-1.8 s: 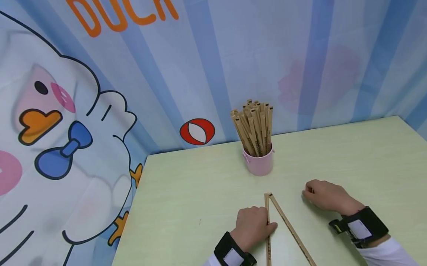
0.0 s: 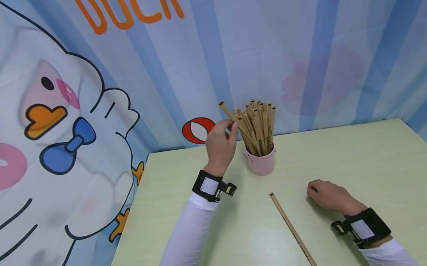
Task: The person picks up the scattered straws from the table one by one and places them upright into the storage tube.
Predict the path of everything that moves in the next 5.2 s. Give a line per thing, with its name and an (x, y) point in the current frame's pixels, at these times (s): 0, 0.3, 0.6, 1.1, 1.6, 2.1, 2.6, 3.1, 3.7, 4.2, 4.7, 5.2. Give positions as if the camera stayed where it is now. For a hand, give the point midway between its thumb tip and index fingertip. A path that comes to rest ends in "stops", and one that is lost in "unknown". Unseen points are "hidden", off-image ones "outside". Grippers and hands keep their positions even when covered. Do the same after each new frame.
paper-wrapped brown straw: (294, 231) (294, 231) (294, 231) (294, 231) (294, 231) (294, 231) (294, 231) (294, 231) (294, 231) (295, 229) (294, 195) (285, 119)
left hand: (235, 125) (245, 136) (247, 142) (249, 145) (244, 151) (245, 177) (249, 200) stops
right hand: (302, 189) (302, 189) (302, 189) (303, 189) (303, 189) (303, 189) (303, 189) (298, 191) (285, 214) (286, 212) (282, 180) (278, 119)

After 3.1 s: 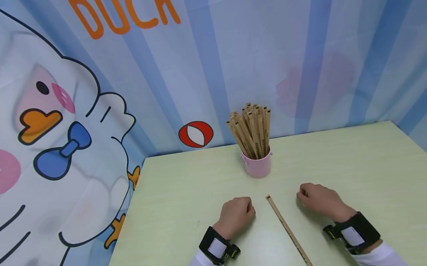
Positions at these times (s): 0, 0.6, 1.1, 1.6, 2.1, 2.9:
paper-wrapped brown straw: (290, 233) (291, 234) (292, 231) (290, 197) (280, 121) (266, 136)
right hand: (294, 193) (282, 217) (282, 214) (278, 182) (273, 121) (257, 139)

